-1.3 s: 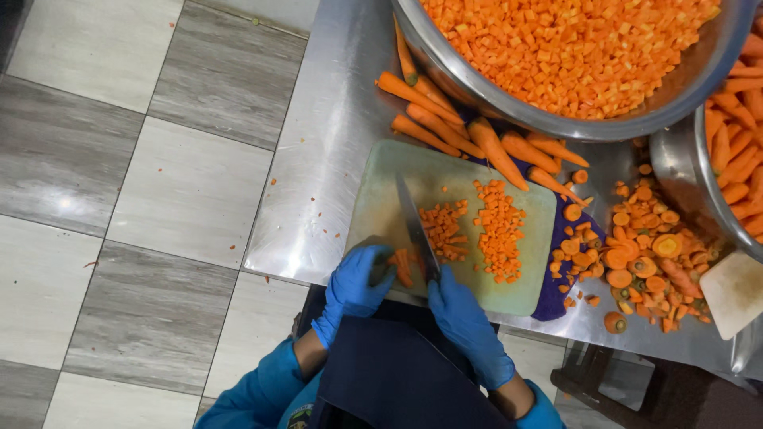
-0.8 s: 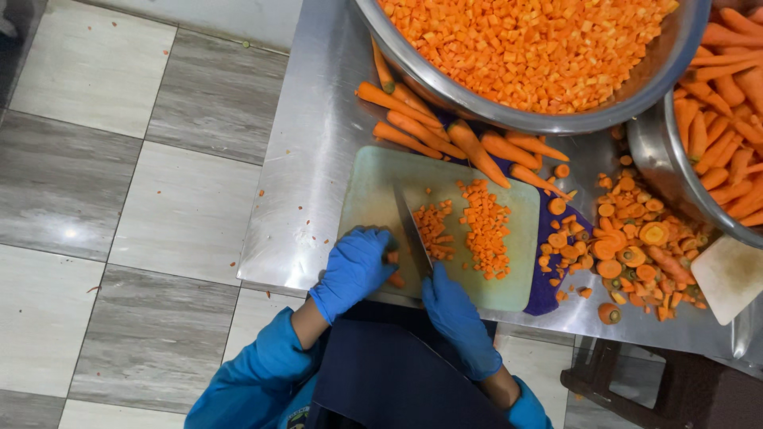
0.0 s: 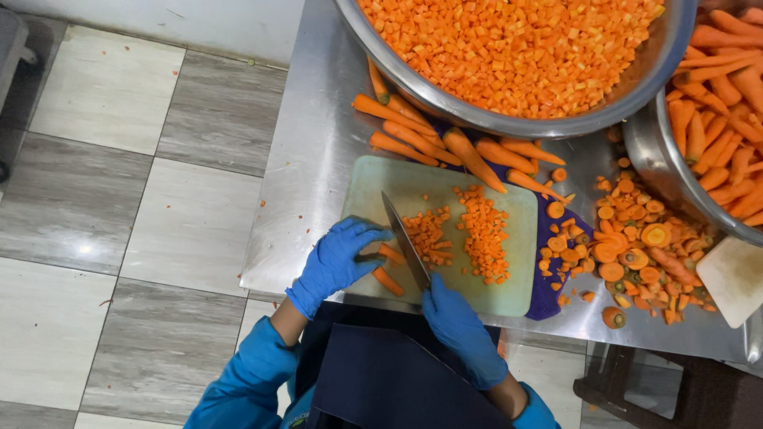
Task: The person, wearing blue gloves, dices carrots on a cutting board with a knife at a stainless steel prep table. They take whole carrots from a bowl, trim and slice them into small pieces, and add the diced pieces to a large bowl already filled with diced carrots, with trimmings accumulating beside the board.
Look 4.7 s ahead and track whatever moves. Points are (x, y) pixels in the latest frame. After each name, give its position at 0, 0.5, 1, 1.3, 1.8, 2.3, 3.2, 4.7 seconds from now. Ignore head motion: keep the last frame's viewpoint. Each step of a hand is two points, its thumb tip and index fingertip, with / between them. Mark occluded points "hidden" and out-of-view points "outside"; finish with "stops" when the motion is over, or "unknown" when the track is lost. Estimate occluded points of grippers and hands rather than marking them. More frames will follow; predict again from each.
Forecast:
kitchen knife: (411, 255) (404, 253) (421, 242) (429, 242) (397, 228) (387, 229) (413, 232) (398, 242)
short carrot piece: (387, 281) (387, 281) (387, 281) (387, 281) (387, 281) (387, 281) (389, 275) (389, 254)
left hand: (378, 255)/(390, 236) (381, 253)/(373, 219) (389, 258)/(399, 234) (386, 258)/(392, 235) (380, 256)/(374, 231) (385, 256)/(369, 225) (377, 285)/(380, 265) (372, 247)/(364, 226)
right hand: (424, 293)/(433, 278) (423, 293)/(428, 269) (428, 283)/(437, 260) (436, 279)/(443, 265) (406, 270)/(415, 253) (404, 263)/(410, 255) (423, 261)/(431, 242) (422, 275)/(424, 257)

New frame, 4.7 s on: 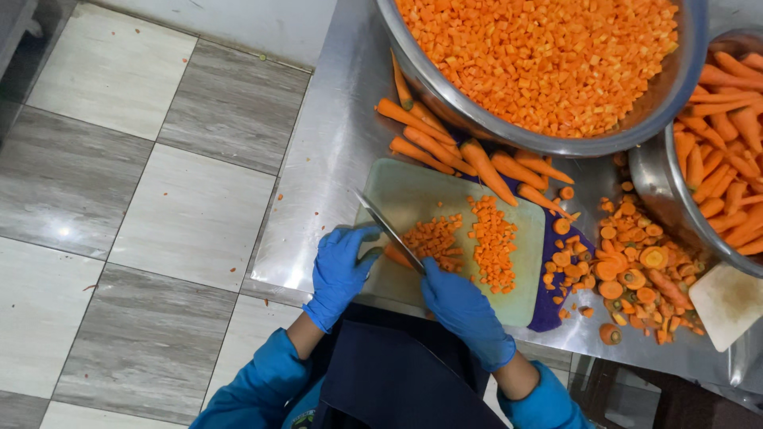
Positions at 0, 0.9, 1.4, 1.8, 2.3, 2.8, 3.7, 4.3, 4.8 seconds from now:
kitchen knife: (404, 247) (406, 267) (401, 271) (420, 252) (391, 246) (386, 238) (382, 239) (380, 237) (410, 242)
short carrot piece: (398, 257) (398, 262) (399, 266) (396, 262) (376, 262) (380, 261) (378, 261) (379, 262) hidden
left hand: (380, 250)/(375, 228) (381, 264)/(394, 240) (370, 266)/(389, 248) (381, 269)/(388, 241) (373, 277)/(366, 257) (375, 274)/(371, 261) (376, 277)/(365, 257) (376, 273)/(368, 255) (355, 258)/(346, 238)
right hand: (426, 282)/(429, 263) (435, 294)/(428, 271) (427, 299)/(425, 283) (433, 297)/(441, 271) (408, 288)/(413, 270) (404, 275)/(411, 260) (396, 281)/(404, 258) (392, 268)/(399, 258) (410, 275)/(415, 273)

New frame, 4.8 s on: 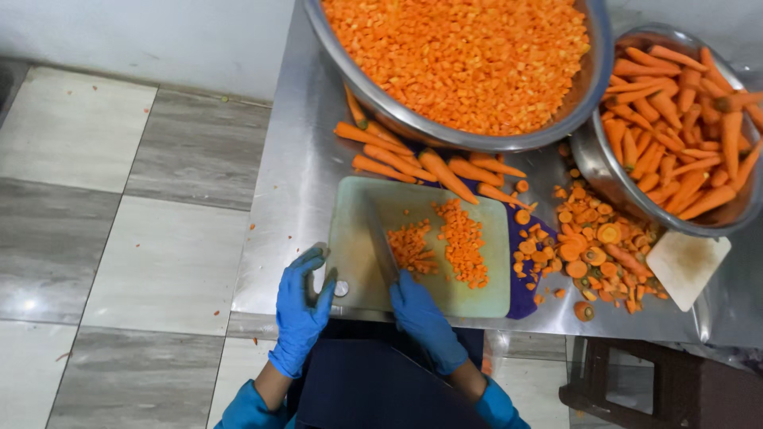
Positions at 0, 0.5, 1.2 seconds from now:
kitchen knife: (385, 254) (408, 295) (427, 266)
small pile of diced carrot: (412, 248) (439, 246) (439, 246)
left hand: (333, 276)/(321, 258) (402, 209)/(405, 180) (515, 195)/(518, 188)
right hand: (390, 286)/(395, 284) (434, 317)/(435, 305) (423, 281)/(428, 271)

